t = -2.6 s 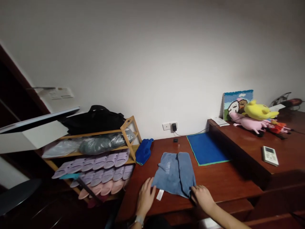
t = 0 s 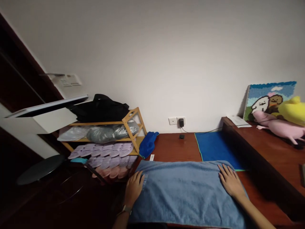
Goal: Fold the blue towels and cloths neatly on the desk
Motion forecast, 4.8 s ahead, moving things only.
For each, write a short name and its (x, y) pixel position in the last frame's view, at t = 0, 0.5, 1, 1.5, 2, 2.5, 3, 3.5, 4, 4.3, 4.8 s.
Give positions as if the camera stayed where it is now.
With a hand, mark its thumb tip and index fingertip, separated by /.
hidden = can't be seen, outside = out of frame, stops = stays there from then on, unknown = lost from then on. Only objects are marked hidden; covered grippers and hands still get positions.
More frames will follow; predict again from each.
left hand: (143, 176)/(143, 171) (149, 168)/(148, 162) (148, 169)/(148, 163) (148, 169)/(148, 163) (147, 168)/(147, 162) (145, 171)/(146, 164) (144, 171)/(145, 164) (144, 171)/(145, 165) (145, 170)/(145, 164) (144, 170)/(145, 165) (142, 180)/(144, 176)
right hand: (220, 175)/(219, 166) (218, 167)/(217, 160) (221, 169)/(222, 160) (167, 174)/(166, 165) (212, 170)/(211, 163) (218, 170)/(218, 162) (221, 169)/(221, 161) (201, 164)/(201, 158) (193, 171)/(192, 163) (222, 169)/(220, 161) (222, 171)/(220, 162)

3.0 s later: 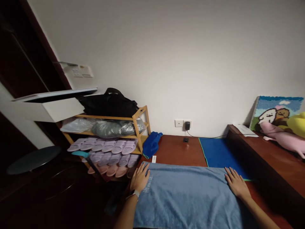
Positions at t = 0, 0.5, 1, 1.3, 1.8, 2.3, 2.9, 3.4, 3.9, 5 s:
left hand: (148, 171)/(149, 164) (148, 171)/(149, 165) (149, 170)/(149, 164) (148, 170)/(148, 165) (146, 180)/(148, 176) (148, 184)/(149, 177) (148, 183)/(148, 177) (148, 188)/(148, 179) (147, 187)/(148, 178) unknown
right hand: (226, 176)/(226, 168) (207, 169)/(207, 163) (199, 175)/(197, 168) (228, 176)/(225, 168) (228, 178)/(226, 169) (174, 187)/(175, 175) (236, 195)/(236, 184) (211, 193)/(208, 181) (200, 195)/(198, 181) (228, 168)/(226, 165)

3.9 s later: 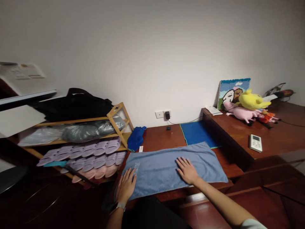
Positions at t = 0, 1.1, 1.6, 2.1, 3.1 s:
right hand: (180, 168)/(178, 159) (202, 143)/(201, 142) (202, 142)/(201, 142) (206, 141)/(205, 141) (204, 143)/(204, 143)

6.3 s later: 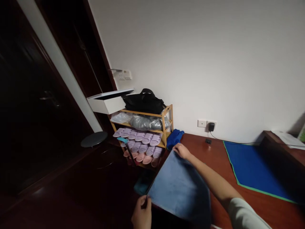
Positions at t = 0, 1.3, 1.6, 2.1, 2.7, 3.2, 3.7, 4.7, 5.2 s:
light blue towel: (180, 187) (232, 199) (216, 185) (217, 190) (225, 200) (206, 192) (211, 190) (210, 183) (210, 183)
left hand: (148, 196)/(148, 197) (185, 168)/(182, 168) (185, 204)/(180, 197) (179, 205)/(175, 203) (201, 196)/(200, 198) (179, 188)/(175, 178) (189, 189)/(187, 177) (189, 162)/(187, 155) (188, 160)/(185, 153)
right hand: (174, 149)/(173, 150) (233, 162)/(230, 163) (237, 205)/(233, 204) (241, 209)/(242, 214) (227, 199)/(232, 190) (218, 180)/(219, 172) (219, 172)/(223, 166) (219, 171)/(220, 164) (218, 168)/(221, 161)

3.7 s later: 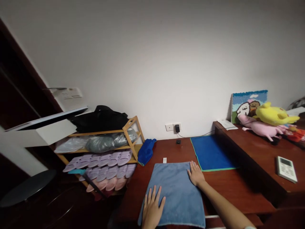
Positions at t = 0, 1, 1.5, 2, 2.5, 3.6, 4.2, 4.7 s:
light blue towel: (173, 192) (172, 186) stops
left hand: (162, 200)/(160, 188) (161, 172)/(159, 165) (161, 170)/(158, 164) (181, 170)/(181, 164) (158, 169)/(155, 163) (160, 186)/(157, 177) (159, 186)/(157, 176) (181, 190)/(178, 180)
right hand: (188, 171)/(191, 164) (188, 170)/(189, 163) (186, 167)/(189, 160) (186, 168)/(188, 160) (186, 168)/(188, 161) (187, 168)/(188, 160) (189, 183)/(191, 173) (189, 183)/(190, 173)

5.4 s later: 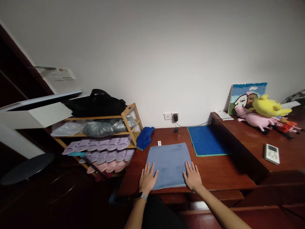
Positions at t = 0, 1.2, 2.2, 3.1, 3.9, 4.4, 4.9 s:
light blue towel: (169, 165) (169, 165) (169, 170) (171, 183) (172, 176) (171, 173) (171, 173)
left hand: (157, 173)/(153, 164) (149, 182)/(145, 173) (140, 199)/(145, 194) (128, 159)/(127, 156) (160, 166)/(158, 159) (158, 161)/(155, 155) (175, 156)/(173, 151)
right hand: (184, 174)/(186, 165) (186, 178)/(188, 167) (196, 194)/(188, 185) (209, 149)/(207, 147) (182, 161)/(184, 154) (183, 154)/(185, 148) (183, 154)/(185, 148)

